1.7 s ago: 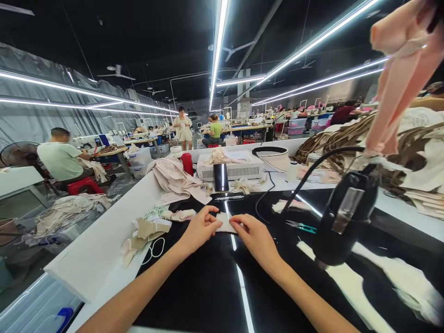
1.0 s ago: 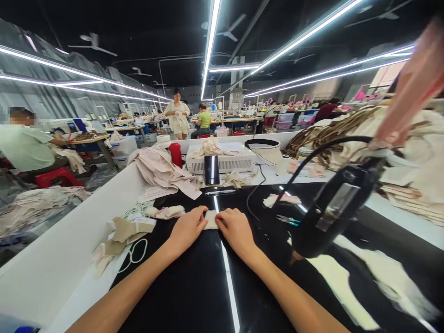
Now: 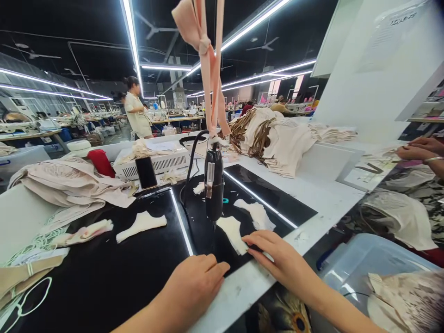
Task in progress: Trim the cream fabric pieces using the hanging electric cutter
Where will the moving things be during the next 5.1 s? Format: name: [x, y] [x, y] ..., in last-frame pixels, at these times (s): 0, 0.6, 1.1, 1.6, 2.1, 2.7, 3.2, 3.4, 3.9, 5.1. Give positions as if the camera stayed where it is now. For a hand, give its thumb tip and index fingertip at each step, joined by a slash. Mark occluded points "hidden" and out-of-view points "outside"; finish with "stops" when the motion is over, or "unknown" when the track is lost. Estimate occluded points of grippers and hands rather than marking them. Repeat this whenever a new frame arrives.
sheer mesh fabric piece: hidden hidden [230, 192] [236, 196] [235, 193] [241, 205] [216, 283] [204, 286] [193, 281] [176, 282]
left hand: [220, 273]/[228, 269] [242, 274]/[239, 249] [240, 272]/[240, 248] [234, 263]/[234, 235] [237, 249]/[227, 230] [233, 253]/[231, 233] [217, 264]/[216, 267] [206, 267]/[202, 268] [190, 262]/[186, 269] [183, 260]/[179, 264]
right hand: [251, 248]/[241, 242] [238, 217]/[234, 222] [247, 180]/[246, 182] [256, 194]/[251, 191] [251, 186]/[246, 183] [274, 199]/[264, 197] [234, 266]/[229, 270] [226, 265]/[220, 255] [214, 275]/[214, 280] [194, 269]/[185, 269]

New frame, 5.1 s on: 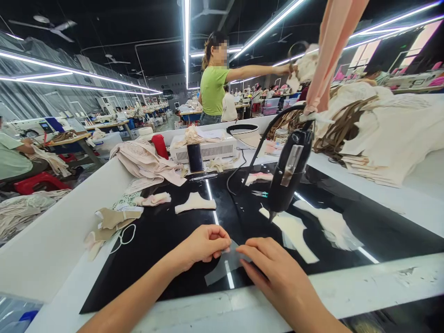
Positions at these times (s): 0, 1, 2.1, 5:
sheer mesh fabric piece: [229, 261] [228, 263] [237, 259] [247, 252]
right hand: [249, 255]/[238, 252] [244, 260]/[235, 262] [253, 312]/[244, 316] outside

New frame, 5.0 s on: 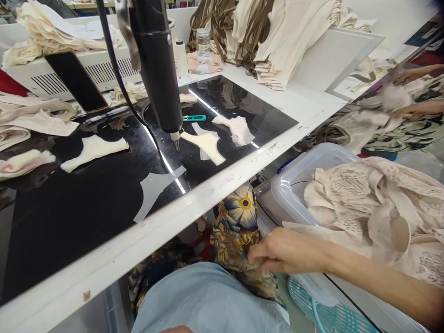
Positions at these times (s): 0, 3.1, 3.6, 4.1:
right hand: [264, 260]/[258, 271] [247, 132]/[243, 130] [239, 113]/[236, 120] [235, 107]/[233, 113]

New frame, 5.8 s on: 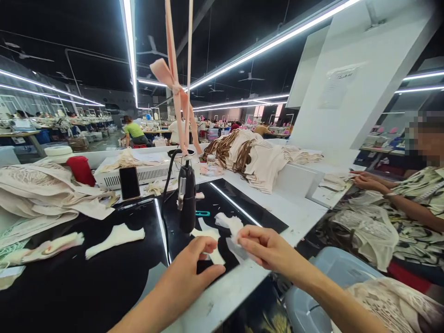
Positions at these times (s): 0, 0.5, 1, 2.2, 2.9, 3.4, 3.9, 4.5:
sheer mesh fabric piece: [237, 246] [202, 279] [175, 303] [179, 286] [169, 295] [181, 307] [184, 296] [166, 309]
left hand: [222, 267]/[219, 248] [202, 306]/[201, 304] [177, 277]/[176, 286] [159, 273]/[158, 279] [171, 294]/[168, 296] [174, 312]/[181, 312] [181, 308]/[175, 315] [166, 287]/[167, 300]
right hand: [238, 239]/[239, 248] [204, 257]/[200, 246] [176, 316]/[181, 321] [201, 279]/[210, 286] [211, 301]/[208, 279] [187, 309]/[182, 321] [189, 286]/[189, 302] [175, 289]/[176, 297]

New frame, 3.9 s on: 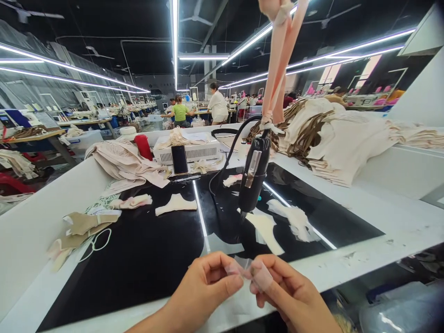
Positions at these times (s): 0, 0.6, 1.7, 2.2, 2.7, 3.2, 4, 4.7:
sheer mesh fabric piece: [248, 270] [227, 274] [215, 252] [217, 249] [218, 249] [218, 248] [217, 250] [220, 251]
left hand: [250, 281]/[238, 282] [228, 256]/[225, 266] [208, 252]/[207, 260] [212, 251]/[216, 254] [220, 258]/[220, 252] [220, 257]/[220, 250] [208, 269]/[212, 252] [222, 266]/[219, 253]
right hand: [254, 263]/[250, 276] [234, 259]/[232, 266] [224, 243]/[219, 246] [226, 242]/[221, 246] [225, 242]/[220, 247] [224, 242]/[219, 246] [229, 251]/[230, 255] [239, 253]/[227, 249]

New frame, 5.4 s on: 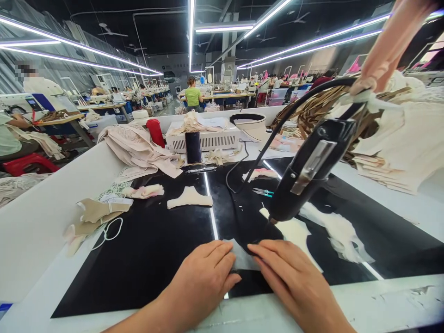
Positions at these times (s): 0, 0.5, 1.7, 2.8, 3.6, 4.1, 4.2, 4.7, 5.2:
black electric cutter: [312, 168] [312, 168] [276, 182] [272, 185] [313, 189] [365, 216] [361, 217] [373, 214] [365, 212]
left hand: [243, 276]/[238, 257] [239, 278]/[238, 256] [250, 284]/[240, 262] [249, 283]/[240, 261] [246, 283]/[240, 261] [244, 283]/[241, 263] [245, 284]/[243, 262] [269, 297]/[263, 269] [272, 300]/[267, 269]
right hand: [265, 261]/[251, 251] [301, 205]/[326, 152] [247, 200]/[265, 178] [245, 197]/[259, 179] [277, 203]/[289, 182] [305, 224]/[318, 199] [302, 224]/[317, 200] [305, 218]/[322, 205] [302, 217]/[319, 207]

